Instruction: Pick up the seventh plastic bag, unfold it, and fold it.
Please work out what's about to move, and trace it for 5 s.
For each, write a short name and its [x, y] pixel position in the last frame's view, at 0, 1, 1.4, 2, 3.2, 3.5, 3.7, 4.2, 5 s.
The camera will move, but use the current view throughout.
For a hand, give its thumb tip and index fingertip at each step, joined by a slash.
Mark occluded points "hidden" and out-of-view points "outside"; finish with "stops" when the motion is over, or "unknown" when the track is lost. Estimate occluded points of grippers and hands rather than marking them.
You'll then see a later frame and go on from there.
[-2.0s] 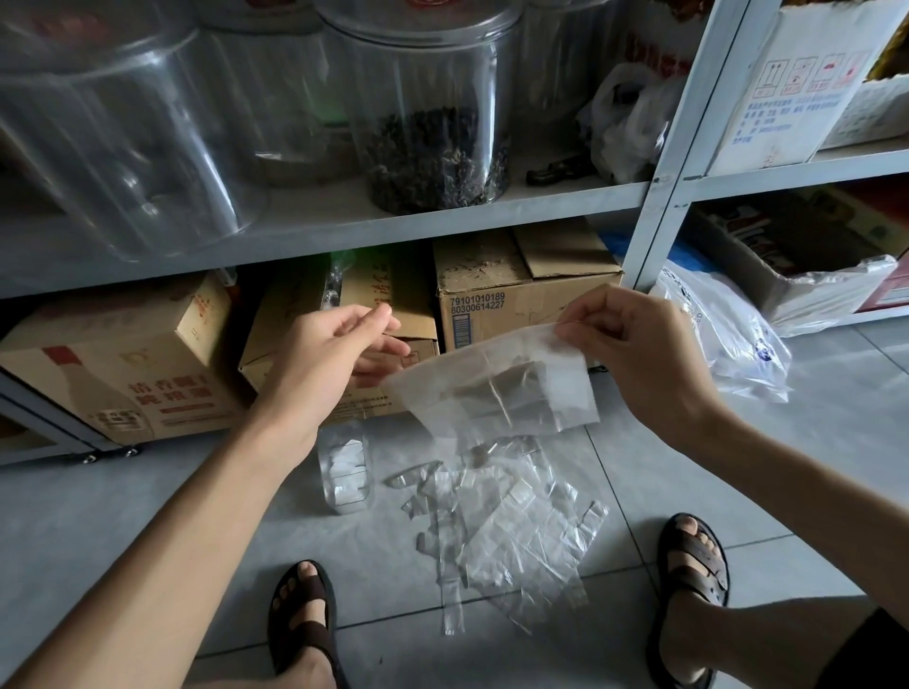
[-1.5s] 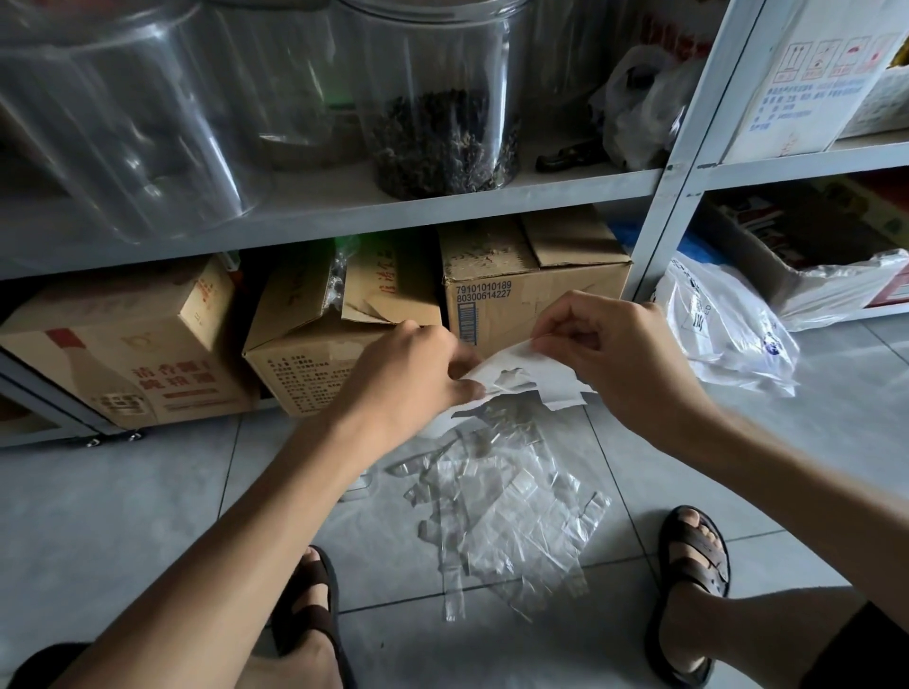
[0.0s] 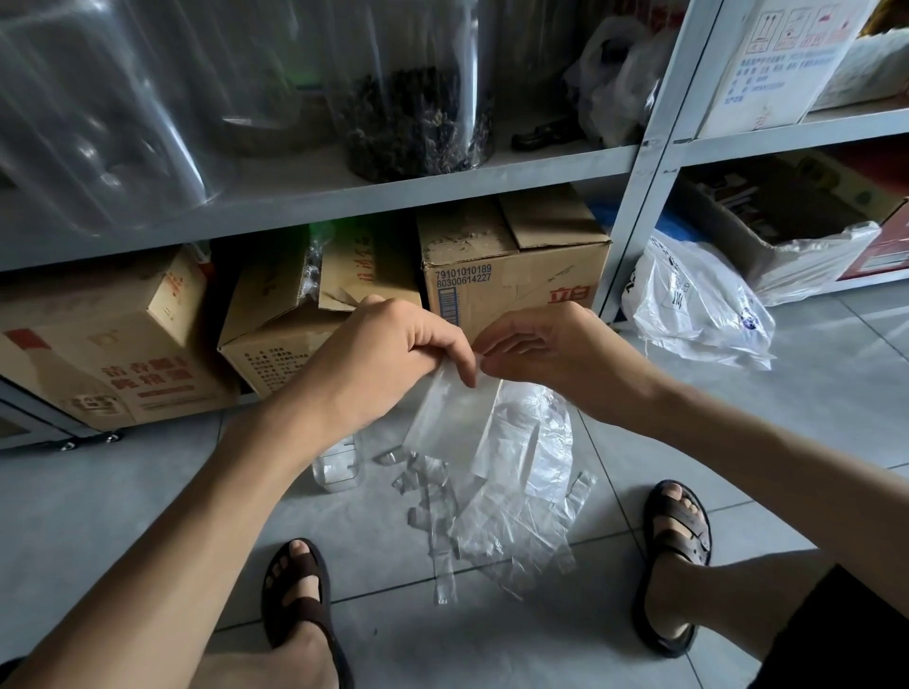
translucent plastic bag: [490, 423] [474, 395] [445, 365] [446, 356] [438, 400] [424, 401] [434, 418] [462, 391] [467, 357]
left hand: [428, 358]/[482, 376] [452, 313]/[456, 323] [423, 295]/[429, 296] [402, 284]/[410, 287] [425, 310]/[423, 316] [413, 302]/[410, 306] [442, 332]/[437, 337] [438, 296]/[445, 321] [443, 337]/[454, 340]
right hand: [482, 369]/[477, 355] [519, 304]/[513, 314] [519, 337]/[513, 346] [528, 324]/[524, 322] [475, 398]/[467, 389] [501, 442]/[482, 421] [474, 413]/[455, 389] [486, 368]/[469, 378] [501, 351]/[495, 358]

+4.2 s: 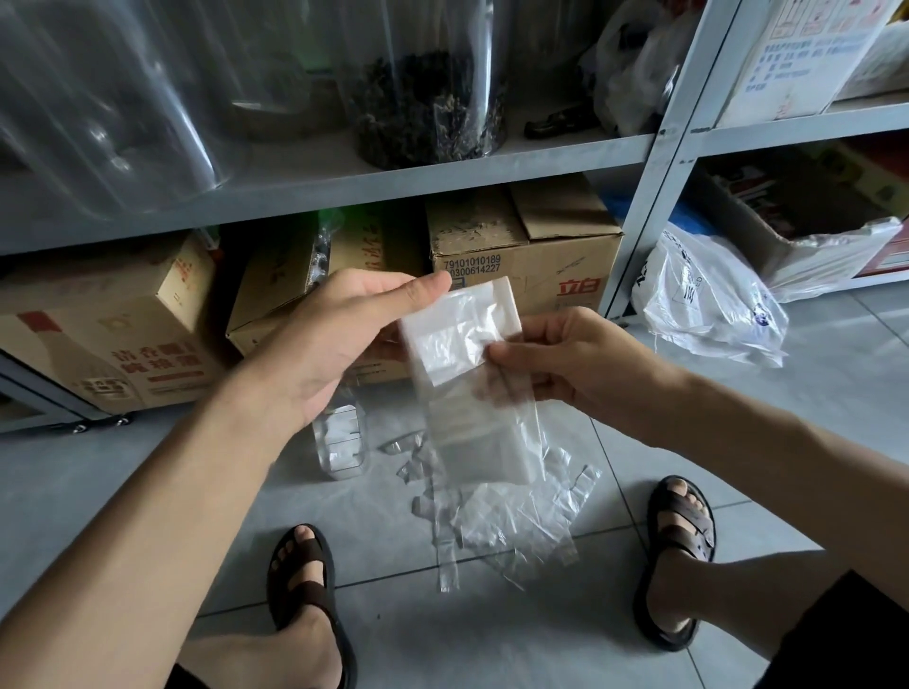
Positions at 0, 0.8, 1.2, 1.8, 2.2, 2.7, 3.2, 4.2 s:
translucent plastic bag: [472, 381] [477, 347] [478, 349] [483, 326] [490, 356] [488, 369] [503, 377] [490, 350]
left hand: [449, 284]/[455, 310] [453, 326]/[464, 330] [448, 339]/[450, 335] [433, 340]/[453, 321] [421, 333]/[450, 333] [460, 336]/[467, 350] [472, 339]/[485, 338] [474, 372]/[468, 342]
right hand: [496, 358]/[478, 368] [511, 341]/[505, 349] [518, 335]/[508, 338] [534, 324]/[530, 320] [539, 323]/[528, 329] [535, 330]/[521, 341] [503, 329]/[500, 348] [512, 336]/[505, 336]

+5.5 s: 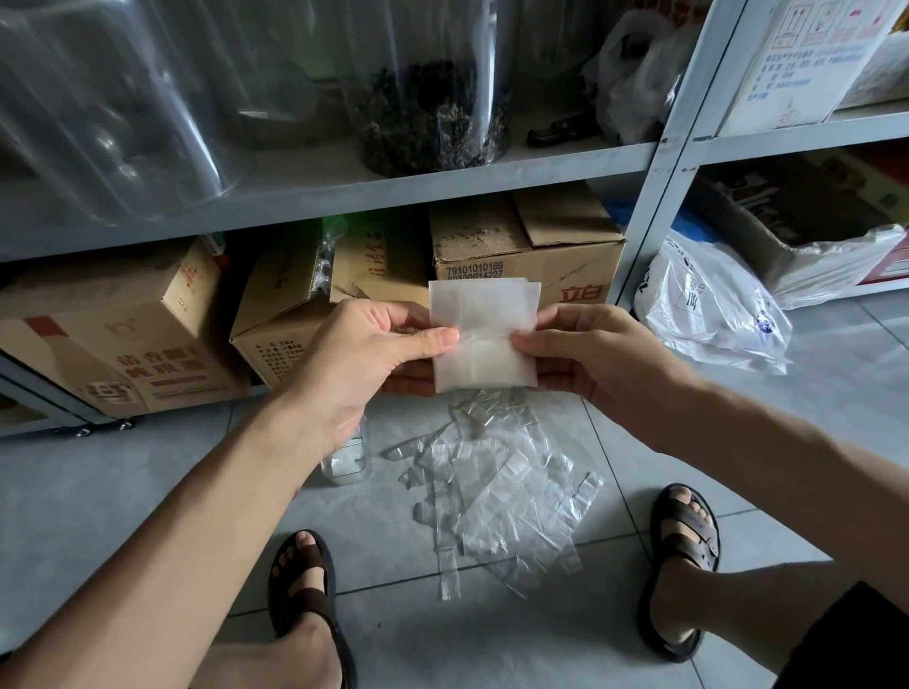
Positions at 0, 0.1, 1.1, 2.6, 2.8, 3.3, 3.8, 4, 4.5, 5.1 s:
translucent plastic bag: [484, 334] [486, 334] [500, 353] [484, 343] [492, 343] [493, 371] [486, 358] [488, 356] [498, 357] [502, 362]
left hand: [459, 342]/[458, 334] [459, 342]/[461, 332] [473, 353]/[477, 347] [477, 360]/[478, 323] [477, 368]/[477, 324] [455, 350]/[439, 303] [488, 369]/[491, 363] [486, 370]/[486, 363] [483, 367]/[495, 348] [466, 354]/[500, 355]
right hand: [518, 344]/[524, 340] [521, 343]/[527, 336] [539, 332]/[522, 342] [522, 367]/[519, 349] [530, 324]/[537, 323] [514, 392]/[501, 366] [508, 367]/[500, 368] [509, 370]/[507, 372] [516, 353]/[516, 346] [523, 348]/[516, 351]

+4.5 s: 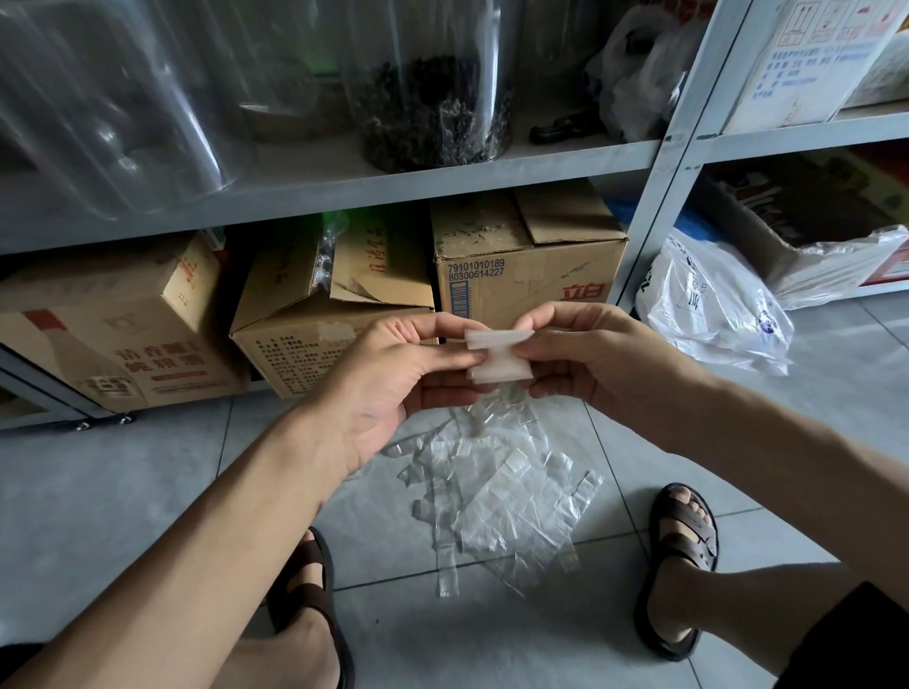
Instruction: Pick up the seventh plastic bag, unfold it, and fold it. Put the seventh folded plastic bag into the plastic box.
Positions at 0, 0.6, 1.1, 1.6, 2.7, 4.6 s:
translucent plastic bag: [498, 355] [502, 360] [501, 369] [497, 373] [350, 389] hidden
left hand: [484, 365]/[496, 345] [467, 351]/[500, 353] [490, 353]/[495, 357] [488, 375]/[493, 352] [341, 405]/[346, 376] [314, 436]/[312, 447]
right hand: [517, 351]/[517, 344] [524, 346]/[517, 349] [507, 356]/[506, 360] [509, 372]/[504, 357] [364, 396]/[355, 385] [331, 402]/[328, 406]

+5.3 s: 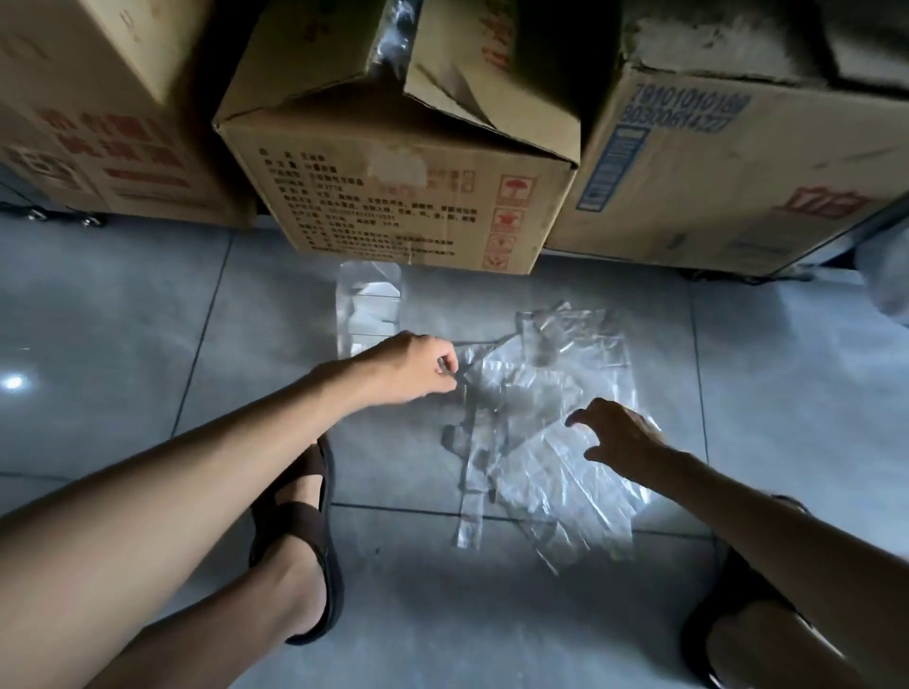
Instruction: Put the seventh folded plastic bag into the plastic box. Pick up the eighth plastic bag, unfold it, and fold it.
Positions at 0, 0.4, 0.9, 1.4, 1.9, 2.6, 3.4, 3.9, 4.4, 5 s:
translucent plastic bag: [571, 483] [579, 480] [581, 460] hidden outside outside outside outside outside outside
left hand: [453, 383]/[456, 377] [490, 405]/[487, 402] [520, 447]/[517, 394] [781, 228]/[627, 281] [839, 130]/[848, 132] unknown
right hand: [584, 451]/[567, 419] [575, 465]/[568, 448] [601, 447]/[588, 439] unknown

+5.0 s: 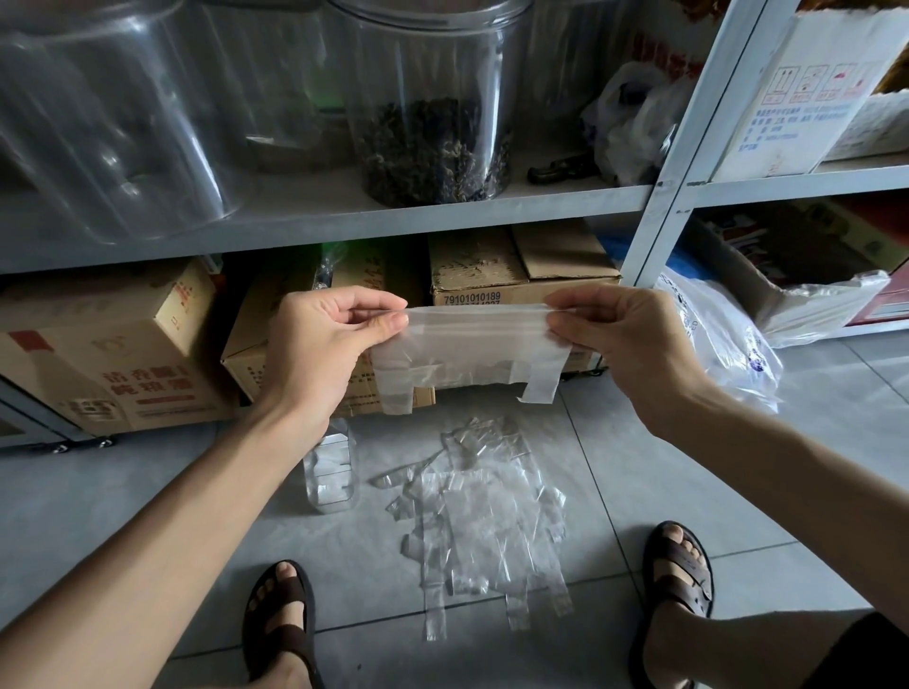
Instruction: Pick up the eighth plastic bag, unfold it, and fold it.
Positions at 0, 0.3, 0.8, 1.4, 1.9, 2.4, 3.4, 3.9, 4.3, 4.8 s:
translucent plastic bag: [472, 351] [470, 353] [466, 353] [471, 350] [478, 351] [463, 348] [442, 407] [439, 403] [443, 419] [475, 431]
left hand: [404, 321]/[400, 300] [405, 314]/[401, 305] [393, 301]/[390, 304] [386, 277]/[389, 281] [408, 273]/[394, 331] [394, 283]/[403, 312] [428, 375]/[437, 369] [409, 352]/[431, 355] [414, 344]/[441, 349] [441, 355]/[468, 360]
right hand: [548, 323]/[550, 300] [551, 318]/[551, 305] [554, 310]/[554, 307] [560, 291]/[551, 295] [563, 284]/[555, 298] [533, 301]/[525, 317] [482, 356]/[482, 353] [478, 366]/[483, 366] [446, 399]/[446, 401] [473, 384]/[462, 366]

